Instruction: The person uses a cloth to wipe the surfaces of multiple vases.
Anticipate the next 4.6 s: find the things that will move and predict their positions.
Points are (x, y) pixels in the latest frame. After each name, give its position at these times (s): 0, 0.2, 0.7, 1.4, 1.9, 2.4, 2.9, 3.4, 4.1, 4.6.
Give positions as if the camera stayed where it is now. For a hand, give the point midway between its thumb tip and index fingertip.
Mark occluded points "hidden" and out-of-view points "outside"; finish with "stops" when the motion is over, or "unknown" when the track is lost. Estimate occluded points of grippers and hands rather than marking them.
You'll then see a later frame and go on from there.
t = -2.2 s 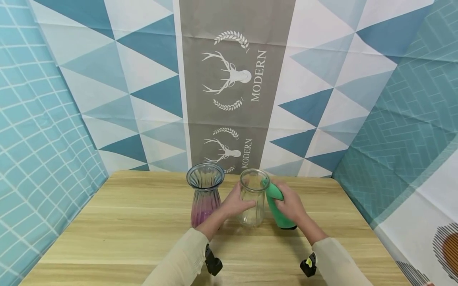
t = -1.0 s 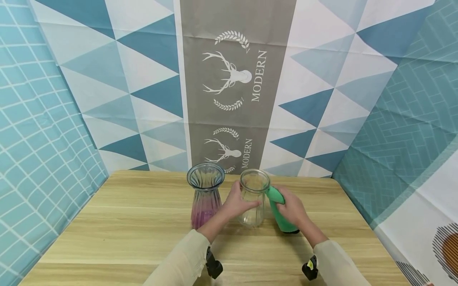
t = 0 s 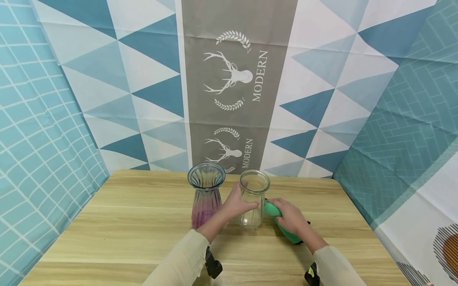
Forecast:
green cleaning cloth: (283, 222) (283, 220) (281, 210) (281, 221) (283, 223) (280, 211) (277, 215) (279, 222) (281, 225) (281, 215)
right hand: (268, 209) (270, 204) (270, 194) (267, 205) (269, 210) (271, 196) (269, 199) (268, 208) (268, 213) (271, 200)

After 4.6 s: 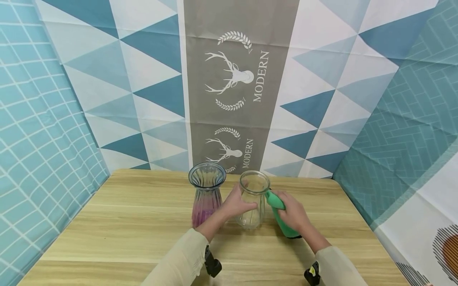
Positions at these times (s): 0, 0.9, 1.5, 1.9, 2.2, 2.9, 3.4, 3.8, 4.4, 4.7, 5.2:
right hand: (271, 200) (268, 198) (268, 211) (271, 204) (272, 197) (268, 200) (269, 210) (273, 195) (271, 191) (271, 198) (271, 211)

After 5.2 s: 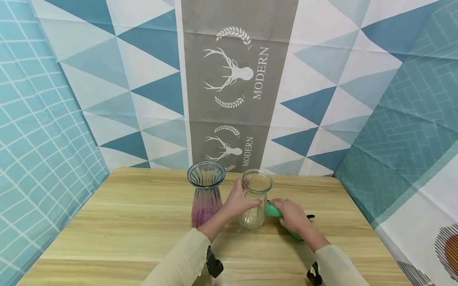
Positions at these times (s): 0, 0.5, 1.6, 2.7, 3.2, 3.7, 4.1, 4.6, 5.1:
green cleaning cloth: (283, 218) (286, 215) (281, 212) (284, 202) (281, 204) (284, 214) (284, 211) (284, 202) (281, 205)
right hand: (270, 210) (275, 201) (271, 198) (276, 186) (271, 189) (272, 203) (274, 198) (275, 187) (272, 193)

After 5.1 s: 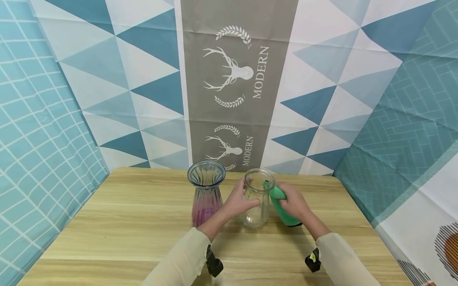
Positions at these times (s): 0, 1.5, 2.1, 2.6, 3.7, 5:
green cleaning cloth: (281, 205) (284, 200) (281, 204) (286, 213) (284, 203) (291, 212)
right hand: (272, 192) (275, 183) (270, 188) (272, 201) (274, 186) (279, 203)

